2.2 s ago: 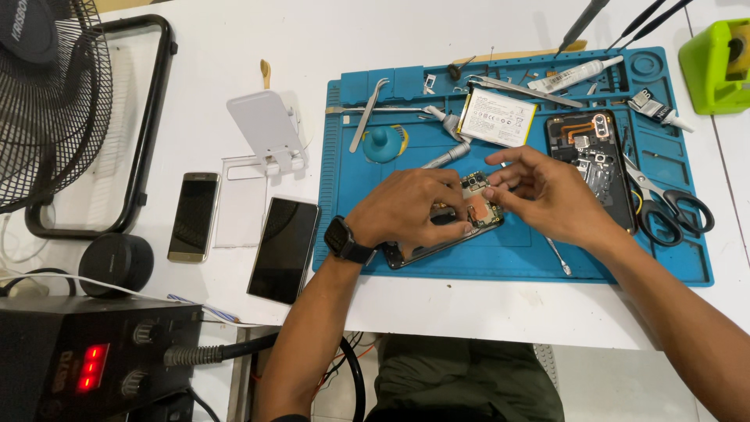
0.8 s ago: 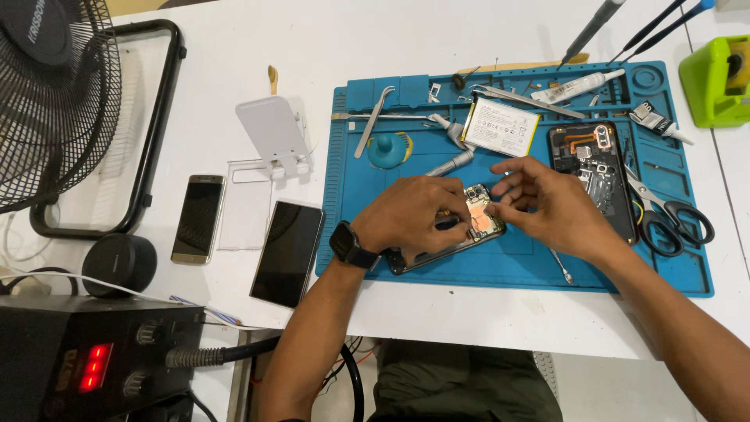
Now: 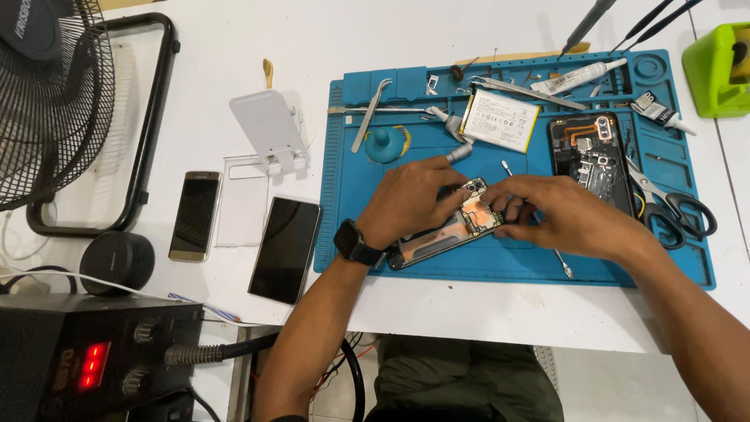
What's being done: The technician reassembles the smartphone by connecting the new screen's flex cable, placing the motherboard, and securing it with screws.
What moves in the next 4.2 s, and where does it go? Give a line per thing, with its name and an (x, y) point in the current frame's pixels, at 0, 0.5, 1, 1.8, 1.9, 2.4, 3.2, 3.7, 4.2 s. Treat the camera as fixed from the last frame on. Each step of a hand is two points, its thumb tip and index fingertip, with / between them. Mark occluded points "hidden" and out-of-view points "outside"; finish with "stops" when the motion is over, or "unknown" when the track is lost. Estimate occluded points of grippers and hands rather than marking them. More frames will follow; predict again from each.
left hand: (467, 191)/(464, 189) (456, 187)/(467, 184) (456, 186)/(469, 176) (451, 190)/(456, 190) (452, 201)/(453, 199) (456, 209)/(448, 201) (421, 233)/(425, 208) (428, 211)/(421, 205) (423, 211)/(420, 205)
right hand: (502, 237)/(482, 206) (503, 238)/(483, 214) (500, 234)/(486, 205) (483, 223)/(483, 208) (483, 223)/(484, 210) (479, 221)/(479, 210) (463, 208)/(456, 190) (454, 209)/(452, 199) (459, 197)/(448, 203)

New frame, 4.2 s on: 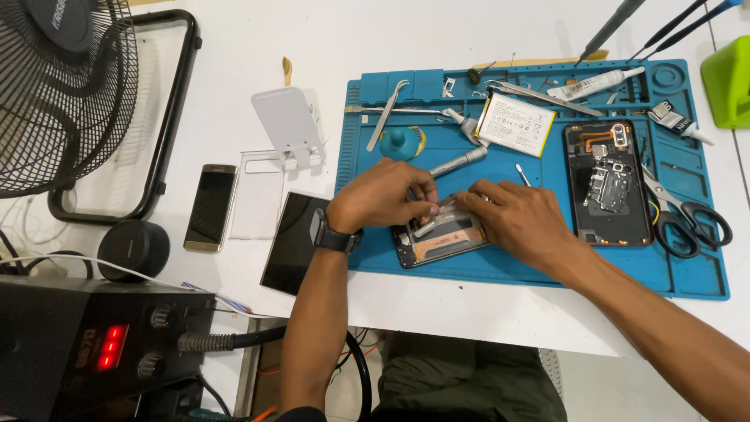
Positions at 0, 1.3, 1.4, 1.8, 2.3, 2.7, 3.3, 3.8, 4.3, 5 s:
left hand: (438, 211)/(435, 204) (453, 216)/(440, 216) (452, 216)/(441, 216) (451, 216)/(441, 216) (452, 218)/(441, 215) (453, 217)/(443, 215) (454, 217)/(442, 215) (452, 218)/(445, 215) (453, 218)/(448, 211) (474, 200)/(470, 187)
right hand: (475, 198)/(463, 203) (486, 248)/(470, 235) (485, 248)/(470, 235) (484, 246)/(469, 233) (483, 247)/(468, 235) (483, 247)/(468, 234) (481, 246)/(468, 233) (497, 225)/(481, 201) (499, 223)/(479, 193) (508, 217)/(496, 226)

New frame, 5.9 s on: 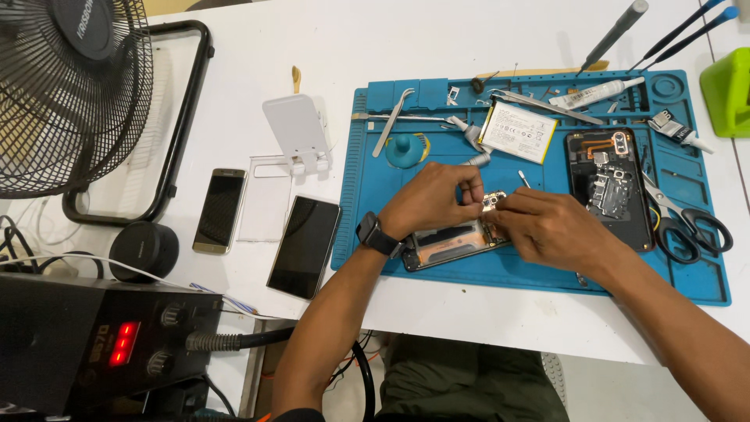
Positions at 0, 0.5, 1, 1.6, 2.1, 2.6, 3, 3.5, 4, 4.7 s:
left hand: (483, 208)/(478, 200) (481, 206)/(478, 198) (479, 208)/(477, 199) (479, 198)/(476, 191) (482, 201)/(477, 190) (494, 206)/(485, 198) (458, 254)/(457, 211) (446, 213)/(448, 191) (422, 219)/(436, 205) (431, 225)/(441, 201)
right hand: (499, 216)/(493, 227) (496, 218)/(489, 222) (500, 216)/(492, 232) (496, 216)/(490, 226) (493, 215)/(493, 229) (520, 216)/(492, 211) (512, 220)/(498, 206) (480, 256)/(467, 227) (476, 247)/(463, 217) (476, 244)/(463, 213)

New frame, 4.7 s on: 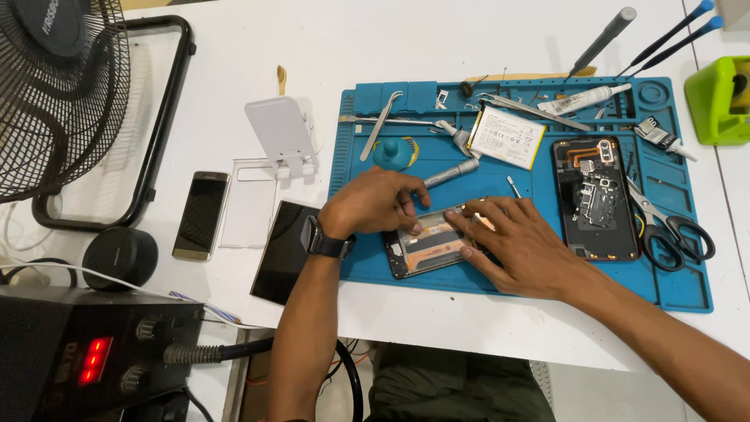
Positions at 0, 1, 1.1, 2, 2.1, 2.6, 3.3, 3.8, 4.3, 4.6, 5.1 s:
opened smartphone chassis with exposed motherboard: (443, 239) (447, 236) (447, 236) (447, 236) (447, 236) (447, 236) (451, 241) (453, 236) (458, 233) (459, 232) (468, 225)
white phone battery with yellow edges: (507, 137) (507, 137) (507, 137) (507, 137) (507, 137) (507, 137) (507, 137) (507, 137) (501, 135) (512, 138) (582, 136)
double-ended metal spudger: (540, 232) (540, 232) (541, 234) (576, 174) (573, 172) (531, 223) (529, 229) stops
left hand: (418, 231)/(428, 207) (453, 196)/(450, 193) (455, 194)/(454, 189) (516, 236)/(530, 211) (523, 233)/(536, 220) (535, 263)/(519, 254) (476, 200)/(476, 191) (452, 273)/(464, 189) (451, 202)/(458, 204) (460, 233)/(460, 208) (467, 211)/(472, 202)
right hand: (464, 251)/(450, 220) (525, 223)/(522, 194) (527, 223)/(525, 195) (585, 170)/(575, 166) (576, 169)/(572, 153) (656, 113)/(618, 150) (586, 195)/(572, 177) (570, 170)/(573, 161) (497, 169)/(506, 102) (507, 145)/(522, 128) (580, 137)/(598, 125)

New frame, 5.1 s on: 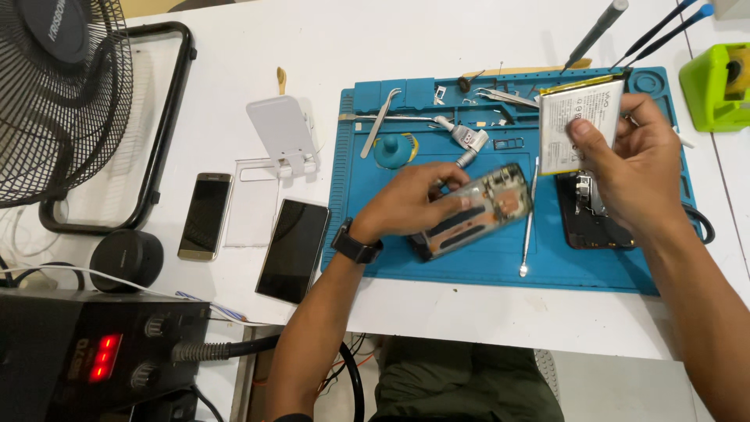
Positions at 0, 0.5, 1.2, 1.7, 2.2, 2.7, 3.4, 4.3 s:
opened smartphone chassis with exposed motherboard: (470, 213) (497, 141) (508, 138) (500, 139) (504, 143) (507, 148) (506, 148) (518, 158)
white phone battery with yellow edges: (580, 123) (514, 163) (513, 165) (507, 163) (506, 167) (506, 172) (508, 174) (516, 180)
left hand: (468, 201)/(473, 192) (473, 156)/(479, 129) (483, 165)/(482, 133) (491, 160)/(480, 131) (484, 162)/(481, 137) (484, 164)/(485, 141) (483, 166)/(484, 136) (494, 175)/(494, 145)
right hand: (578, 125)/(595, 112) (523, 166)/(541, 152) (512, 170)/(526, 148) (511, 159)/(539, 135) (551, 161)/(537, 148) (544, 173)/(541, 156) (545, 159)/(545, 152) (557, 145)/(533, 167)

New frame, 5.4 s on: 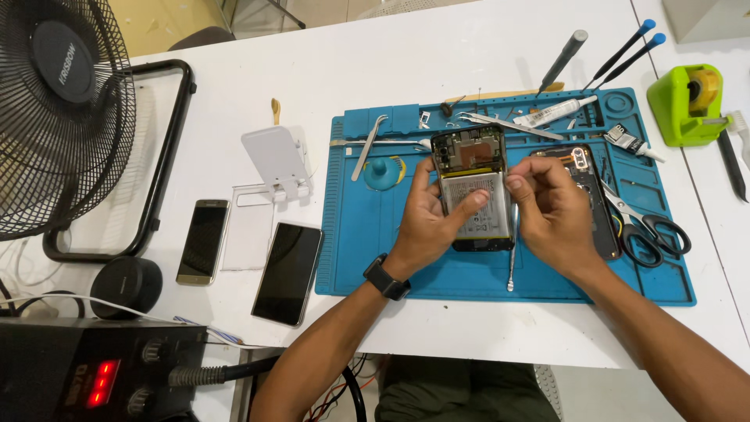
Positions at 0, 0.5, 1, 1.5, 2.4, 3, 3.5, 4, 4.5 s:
opened smartphone chassis with exposed motherboard: (475, 188) (475, 189) (487, 195) (488, 196) (487, 196) (479, 195) (487, 197) (492, 197) (495, 197)
white phone battery with yellow edges: (476, 206) (474, 209) (481, 212) (482, 213) (482, 215) (478, 215) (483, 215) (486, 215) (489, 216)
left hand: (488, 191)/(464, 150) (491, 204)/(461, 153) (495, 207)/(470, 154) (493, 210)/(468, 154) (492, 211)/(466, 151) (489, 207)/(463, 149) (495, 210)/(470, 153) stops
right hand: (513, 177)/(513, 174) (509, 188)/(514, 158) (513, 178)/(506, 183) (514, 181)/(507, 192) (513, 180)/(507, 188) (510, 183)/(498, 177) (500, 184)/(495, 177) (504, 185)/(501, 174) (505, 185)/(502, 178)

